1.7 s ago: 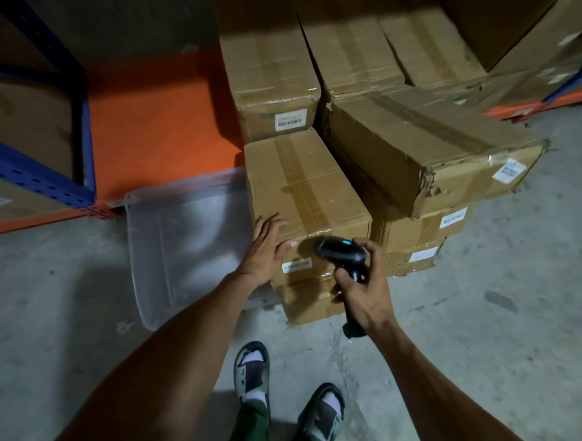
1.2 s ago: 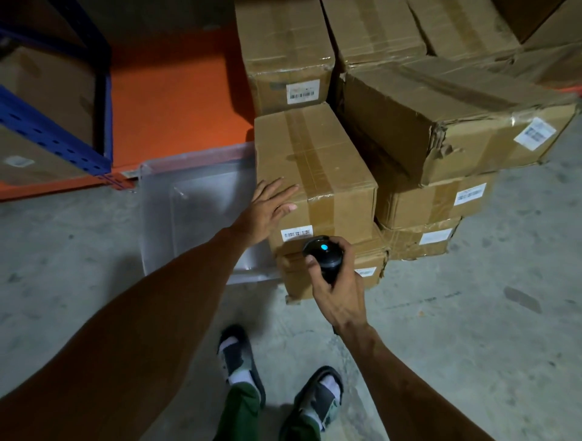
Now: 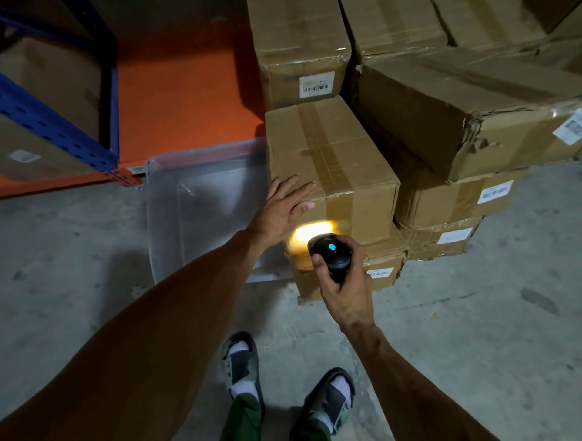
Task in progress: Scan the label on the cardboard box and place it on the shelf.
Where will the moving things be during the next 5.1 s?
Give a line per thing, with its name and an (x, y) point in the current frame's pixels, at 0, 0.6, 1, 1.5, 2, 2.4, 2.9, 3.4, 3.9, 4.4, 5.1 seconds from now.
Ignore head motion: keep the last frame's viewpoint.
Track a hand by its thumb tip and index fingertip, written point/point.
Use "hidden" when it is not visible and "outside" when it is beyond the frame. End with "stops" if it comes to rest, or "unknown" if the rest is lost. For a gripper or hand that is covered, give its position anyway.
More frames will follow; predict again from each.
black handheld barcode scanner: (333, 260) (355, 276) (385, 255) (368, 233) (368, 226) (368, 236) (368, 236) (368, 236) (368, 236) (368, 236) hidden
taped cardboard box with barcode label: (329, 173) (327, 175) (291, 179) (294, 182) (295, 183) (292, 185) (290, 184) (288, 186) (279, 179) (254, 27) hidden
left hand: (307, 203)/(310, 182) (323, 213)/(313, 172) (256, 223)/(263, 191) (262, 223)/(264, 184) (267, 221)/(263, 185) (259, 197)/(251, 178) (251, 196)/(248, 183) (245, 196)/(244, 183) (225, 172)/(227, 160) unknown
right hand: (315, 258)/(337, 237) (337, 272)/(359, 253) (370, 260)/(392, 236) (356, 234)/(375, 216) (348, 205)/(379, 192) (305, 189)/(318, 171) (305, 192)/(316, 175) (304, 195)/(316, 181) (310, 177)/(319, 162) unknown

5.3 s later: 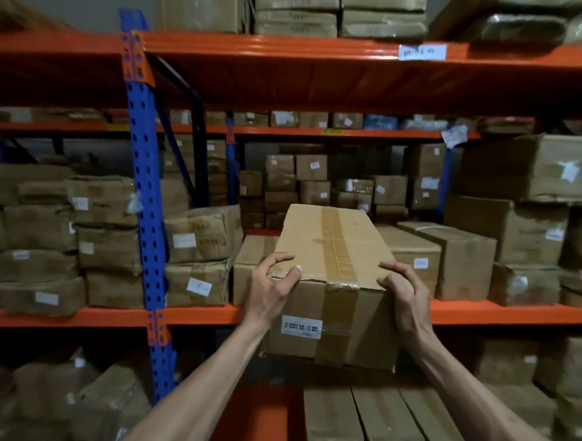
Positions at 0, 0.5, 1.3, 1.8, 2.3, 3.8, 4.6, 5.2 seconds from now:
taped cardboard box with barcode label: (334, 286) (275, 223) (266, 228) (266, 231) (265, 229) hidden hidden hidden
left hand: (299, 269)/(297, 257) (252, 206)/(254, 204) (257, 212)/(248, 212) (255, 216)/(244, 210) (253, 269)/(238, 262) outside outside outside
right hand: (383, 278)/(378, 264) (303, 210)/(301, 208) (280, 214)/(287, 212) (282, 213)/(298, 211) (294, 255)/(307, 258) outside outside outside

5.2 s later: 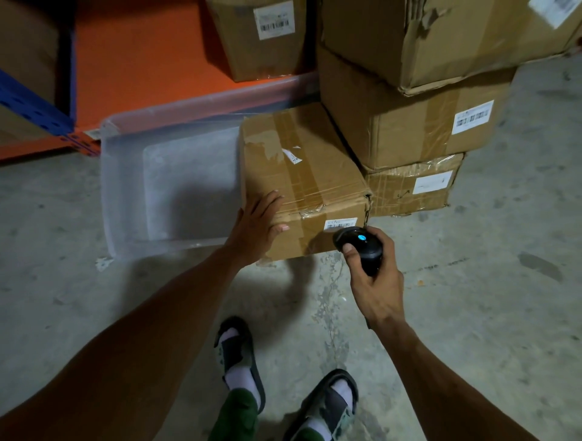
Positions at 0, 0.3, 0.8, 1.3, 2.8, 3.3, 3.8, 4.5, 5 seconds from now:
black handheld barcode scanner: (364, 252) (365, 244) (361, 245) (359, 244) outside outside outside outside outside
cardboard box with torn sticker patch: (302, 180) (302, 180) (302, 180) (305, 180) (291, 130) (294, 126) (294, 125) (285, 132) (285, 158)
left hand: (285, 224)/(280, 201) (285, 225)/(280, 200) (286, 225)/(280, 200) (285, 225)/(280, 200) (281, 98)/(248, 21) (284, 88)/(251, 13) (283, 85)/(251, 10) (266, 93)/(234, 21) (229, 54)/(220, 56)
right hand: (347, 247)/(365, 228) (348, 238)/(366, 221) (344, 240)/(364, 221) (343, 238)/(362, 221) outside outside outside (295, 1)/(331, 4) (302, 51)/(309, 49)

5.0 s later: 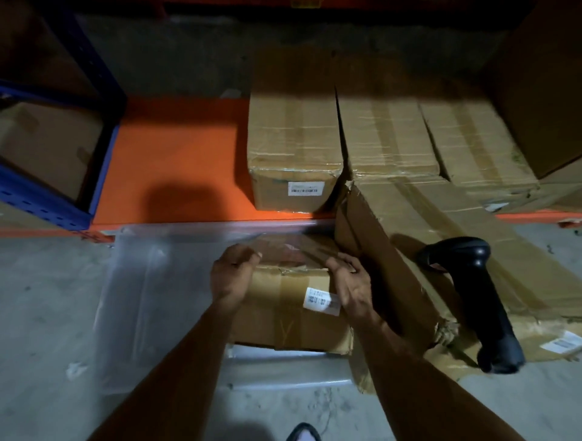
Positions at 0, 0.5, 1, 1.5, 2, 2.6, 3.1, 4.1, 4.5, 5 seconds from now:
cardboard box with torn sticker patch: (291, 298) (294, 307) (239, 351) hidden hidden hidden hidden hidden hidden hidden
left hand: (263, 255)/(253, 249) (257, 293)/(250, 274) (153, 331)/(156, 286) unknown
right hand: (330, 265)/(336, 259) (328, 293)/(336, 275) (309, 365)/(325, 314) unknown

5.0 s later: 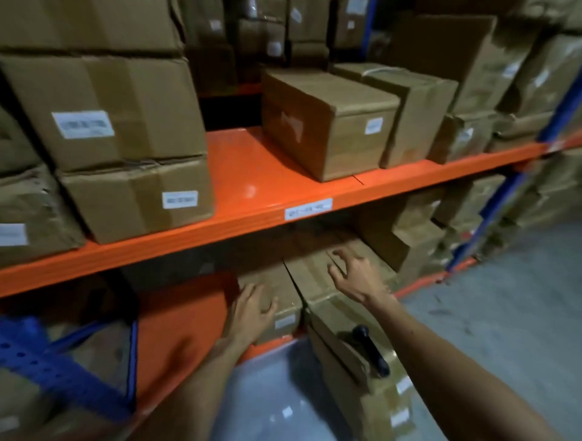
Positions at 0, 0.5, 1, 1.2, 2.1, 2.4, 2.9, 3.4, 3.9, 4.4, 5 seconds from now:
black handheld barcode scanner: (369, 349) (369, 349) (370, 344) (391, 346) (439, 373) (440, 373) (441, 374) (442, 372) (396, 352) (393, 349) (380, 342)
worn cardboard box with tilted label: (359, 350) (359, 350) (359, 350) (359, 350) (359, 350) (359, 350) (359, 350) (352, 346) (346, 350) (347, 351) (336, 355)
left hand: (275, 299)/(267, 287) (372, 374)/(351, 356) (369, 372)/(364, 358) (382, 370)/(372, 353) (390, 369)/(373, 351) (390, 370)/(372, 351) (390, 368)/(373, 349) (337, 375)/(347, 359) (340, 388)/(335, 363) (341, 388)/(336, 363) (352, 405)/(330, 388)
right hand: (330, 265)/(335, 255) (391, 342)/(396, 330) (367, 338)/(369, 326) (391, 339)/(392, 325) (432, 366)/(439, 357) (432, 368)/(439, 357) (433, 369)/(440, 359) (434, 367)/(445, 357) (396, 356)/(401, 339) (391, 357)/(400, 346) (384, 348)/(389, 346)

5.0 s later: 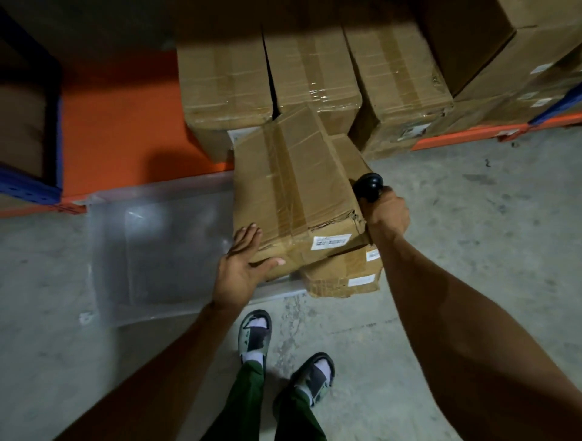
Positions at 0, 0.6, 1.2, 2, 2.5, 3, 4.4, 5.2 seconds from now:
black handheld barcode scanner: (369, 190) (369, 199) (366, 192) (372, 210) (372, 210) (372, 210) hidden hidden
worn cardboard box with tilted label: (293, 193) (286, 193) (287, 194) (286, 201) (279, 161) outside hidden hidden
left hand: (280, 262)/(258, 233) (260, 258)/(254, 233) (265, 258)/(255, 231) (255, 231)/(229, 214) (209, 182)/(187, 157) unknown
right hand: (370, 200)/(379, 199) (368, 210)/(382, 211) (358, 188)/(385, 175) (313, 214)/(323, 177) (322, 182)/(337, 129) unknown

